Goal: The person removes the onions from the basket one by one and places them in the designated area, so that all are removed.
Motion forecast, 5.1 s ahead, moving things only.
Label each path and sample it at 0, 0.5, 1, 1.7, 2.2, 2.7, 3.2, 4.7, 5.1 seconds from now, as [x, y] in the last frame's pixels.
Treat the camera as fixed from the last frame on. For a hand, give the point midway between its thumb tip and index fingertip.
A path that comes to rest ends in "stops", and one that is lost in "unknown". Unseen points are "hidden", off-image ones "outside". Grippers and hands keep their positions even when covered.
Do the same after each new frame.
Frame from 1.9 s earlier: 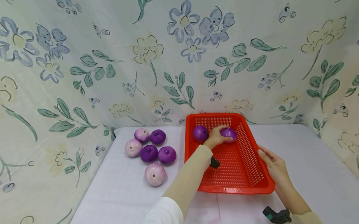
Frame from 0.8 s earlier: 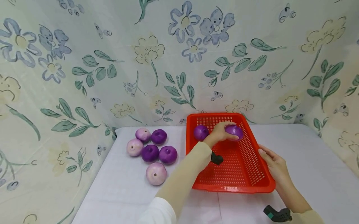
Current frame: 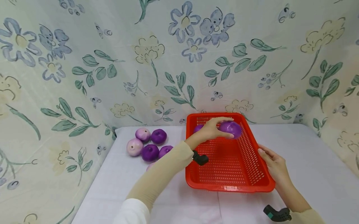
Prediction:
purple onion: [231, 130] [218, 127] [195, 126] [154, 137] [136, 151] [133, 161] [134, 165] stops
left hand: [237, 128] [224, 125] [199, 124] [156, 136] [138, 150] [135, 160] [135, 164] [165, 133] [183, 124]

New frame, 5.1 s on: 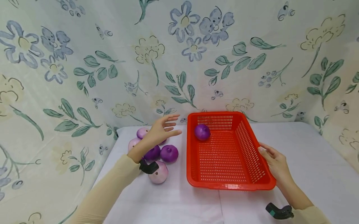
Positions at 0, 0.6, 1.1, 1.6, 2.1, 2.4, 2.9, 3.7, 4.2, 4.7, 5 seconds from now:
purple onion: [202, 132] [202, 132] [202, 132] [202, 132] [202, 132] [205, 133] [206, 134] [209, 136] [211, 135] [221, 130] [222, 129]
left hand: [183, 123] [203, 115] [212, 120] [212, 121] [211, 124] [211, 125] [213, 130] [217, 132] [219, 131] [230, 127] [231, 124]

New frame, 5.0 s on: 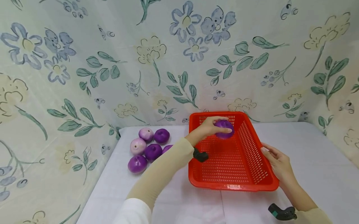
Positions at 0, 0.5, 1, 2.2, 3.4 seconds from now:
purple onion: [224, 129] [215, 128] [191, 131] [137, 142] [121, 158]
left hand: [233, 125] [224, 123] [199, 125] [139, 137] [124, 153]

